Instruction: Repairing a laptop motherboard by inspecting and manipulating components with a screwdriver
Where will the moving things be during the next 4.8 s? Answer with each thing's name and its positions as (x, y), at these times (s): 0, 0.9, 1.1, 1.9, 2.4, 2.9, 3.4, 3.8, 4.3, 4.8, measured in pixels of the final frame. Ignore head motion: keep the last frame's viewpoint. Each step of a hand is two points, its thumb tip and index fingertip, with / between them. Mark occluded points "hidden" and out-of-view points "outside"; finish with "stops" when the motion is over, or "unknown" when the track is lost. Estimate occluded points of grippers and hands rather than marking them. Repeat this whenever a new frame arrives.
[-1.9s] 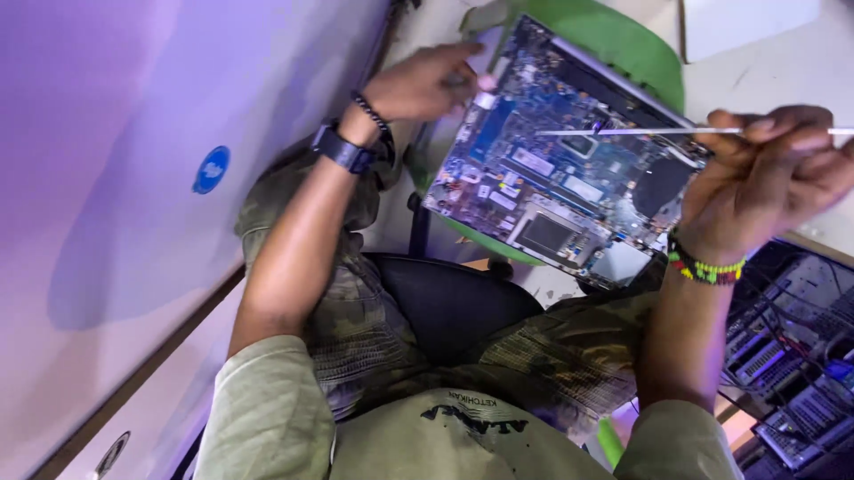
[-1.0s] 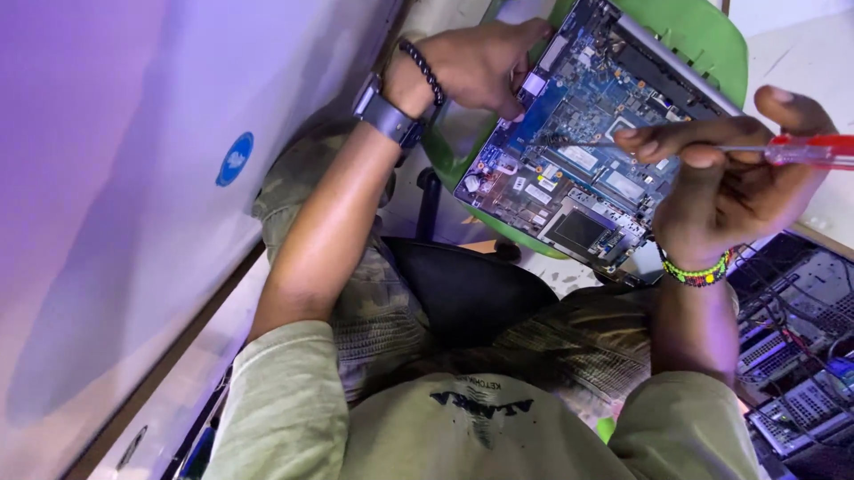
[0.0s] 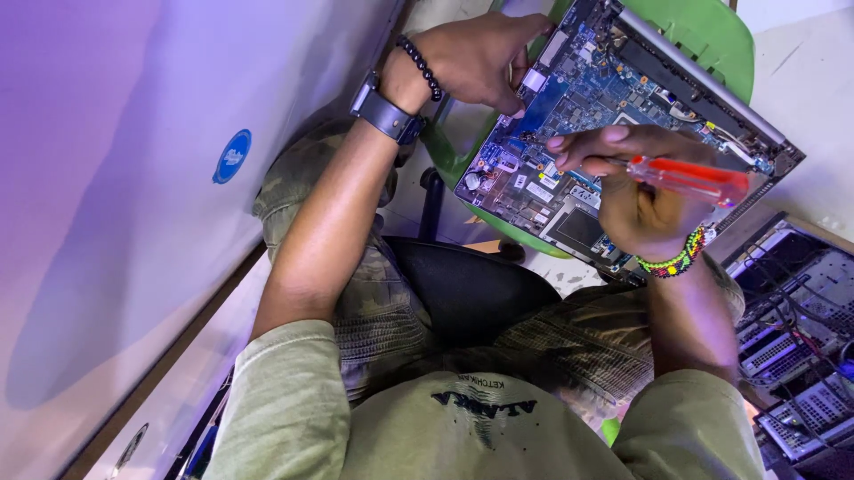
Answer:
red-handled screwdriver: (634, 167) (592, 205) (587, 223) (561, 217) (580, 177) (583, 202) (601, 212) (638, 225) hidden hidden
left hand: (516, 119)/(550, 34) (515, 117)/(545, 38) (517, 115)/(540, 45) (539, 186)/(553, 161) (519, 138)/(525, 162) (549, 172)/(559, 156) (551, 156)/(562, 164) (549, 163)/(564, 180) (554, 162)/(569, 175) (605, 220)/(620, 197)
right hand: (598, 163)/(607, 138) (557, 204)/(568, 185) (551, 210)/(568, 184) (530, 175)/(542, 188) (585, 177)/(568, 173) (557, 186)/(571, 186) (556, 206)/(580, 162) (657, 272)/(636, 295) (652, 260)/(634, 242) (661, 231)/(653, 213)

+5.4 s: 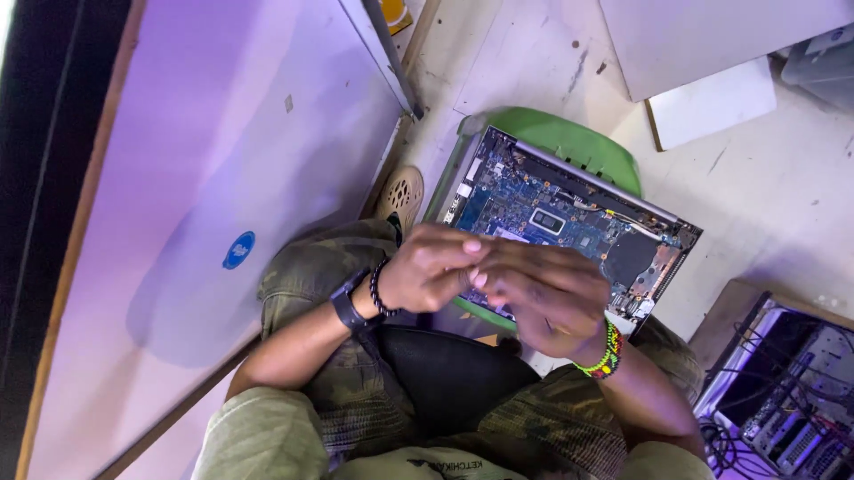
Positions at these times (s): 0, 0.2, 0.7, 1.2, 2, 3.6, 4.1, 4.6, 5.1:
red-handled screwdriver: hidden hidden (500, 250) (588, 210) (608, 210) (657, 261) (651, 278) (650, 287) (653, 202)
left hand: (486, 267)/(489, 271) (497, 260)/(494, 275) (464, 193)/(474, 195) (465, 210)/(461, 177) (469, 219)/(466, 169) unknown
right hand: (497, 294)/(483, 292) (502, 269)/(493, 275) (496, 245)/(496, 238) (576, 210)/(637, 167) (629, 185)/(683, 143) (675, 253)/(703, 208) (671, 267)/(679, 251) (674, 281)/(701, 241) (695, 189)/(724, 156)

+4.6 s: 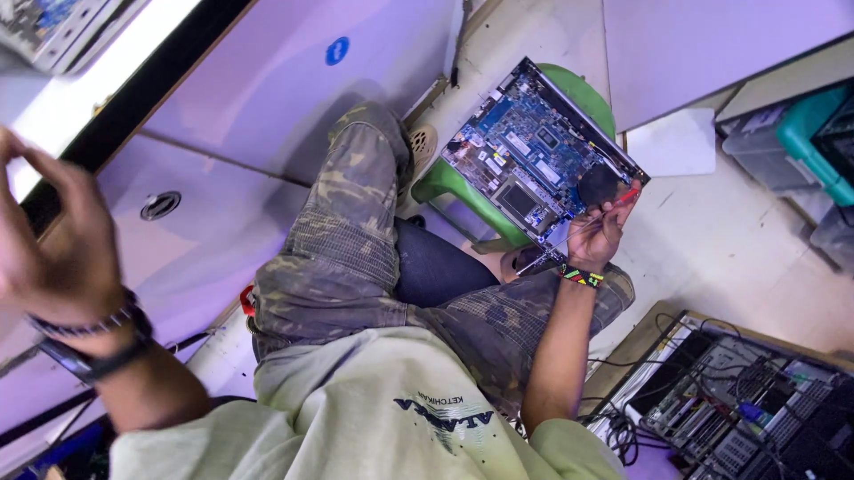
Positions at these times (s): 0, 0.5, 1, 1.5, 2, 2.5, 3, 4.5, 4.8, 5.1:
red-handled screwdriver: (600, 216) (615, 159) (658, 103) (647, 88) (654, 81) (654, 79) (655, 78) (666, 103) (613, 87) (588, 55)
left hand: (64, 163)/(50, 158) (488, 129)/(488, 111) (573, 51)/(572, 36) (578, 45)/(582, 24) (573, 36)/(573, 14) (575, 37)/(573, 17) (575, 37)/(573, 18) (557, 47)/(559, 36) (535, 64)/(512, 81) (508, 104)/(522, 64)
right hand: (619, 208)/(643, 184) (645, 150)/(667, 134) (695, 97)/(706, 104) (686, 87)/(705, 95) (697, 82)/(708, 94) (696, 79)/(715, 91) (698, 78)/(715, 92) (717, 102)/(718, 101) (633, 85)/(645, 69) (596, 58)/(604, 46)

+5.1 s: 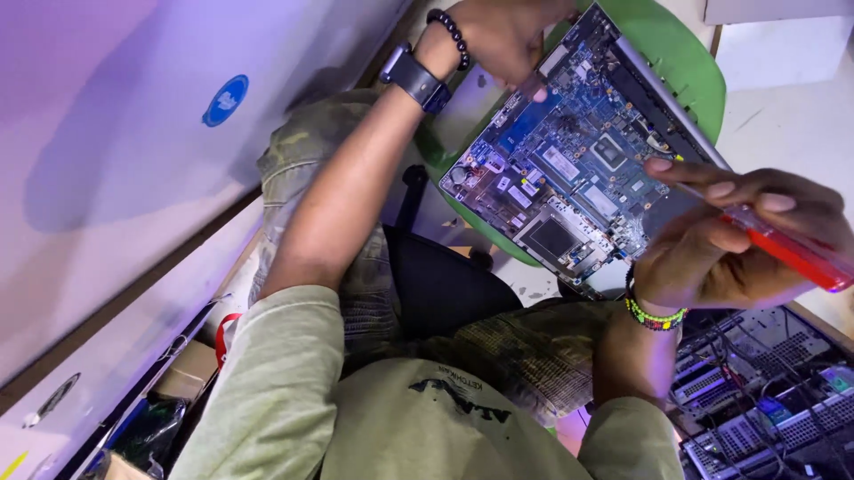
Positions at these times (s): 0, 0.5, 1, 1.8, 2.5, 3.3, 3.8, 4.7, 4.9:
red-handled screwdriver: (721, 211) (683, 187) (655, 176) (634, 182) (640, 238) (597, 209) (598, 160) (586, 127) (571, 188)
left hand: (544, 99)/(576, 10) (522, 113)/(559, 25) (521, 113)/(565, 23) (543, 112)/(594, 56) (643, 310)/(651, 267) (589, 220)/(691, 260) (539, 160)/(563, 112) (532, 121)/(551, 130) (532, 133)/(553, 142)
right hand: (737, 233)/(765, 204) (692, 202)/(714, 171) (661, 191)/(682, 163) (586, 184)/(653, 174) (634, 185)/(639, 220) (555, 168)/(558, 151) (534, 138)/(558, 155) (591, 157)/(584, 130) (577, 192)/(556, 178)

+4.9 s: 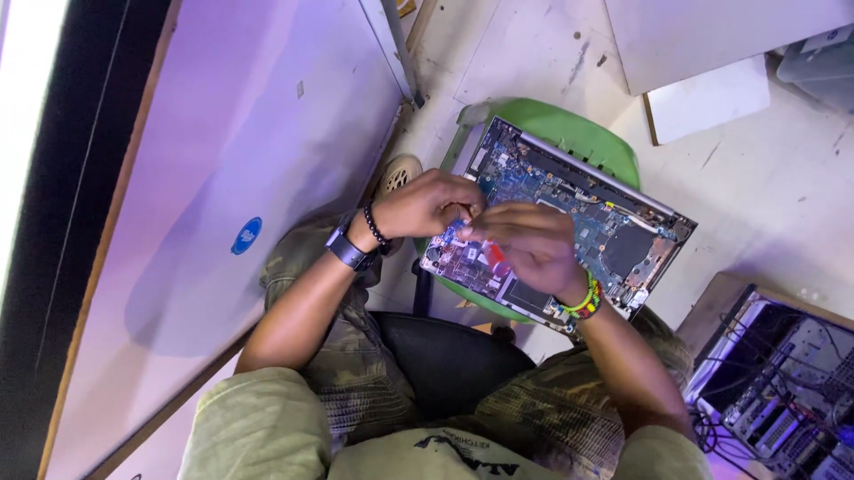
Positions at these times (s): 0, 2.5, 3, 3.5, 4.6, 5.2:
red-handled screwdriver: (488, 245) hidden hidden hidden (649, 238) (652, 267)
right hand: (491, 247)/(477, 240) (456, 240)/(453, 189) (513, 286)/(470, 241) (597, 303)/(532, 253) (677, 255)/(723, 253) (667, 276)/(704, 278)

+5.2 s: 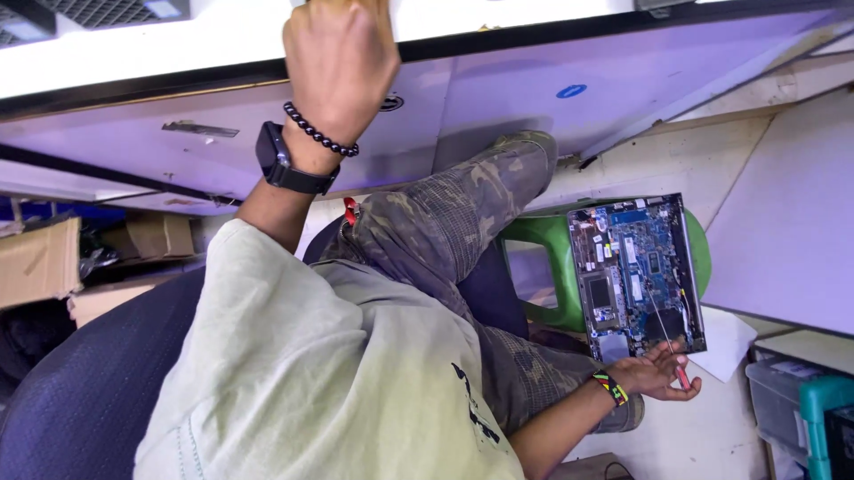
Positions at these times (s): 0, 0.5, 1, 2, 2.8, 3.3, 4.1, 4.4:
red-handled screwdriver: (671, 349) (664, 358) (668, 353) (751, 275) (760, 266) (758, 265) (745, 267) (757, 275)
right hand: (676, 360)/(696, 377) (673, 358)/(689, 375) (684, 369)/(700, 387) (784, 290)/(811, 311) (779, 279)/(811, 303) (776, 274)/(808, 296) (783, 280)/(812, 308) (788, 288)/(834, 322)

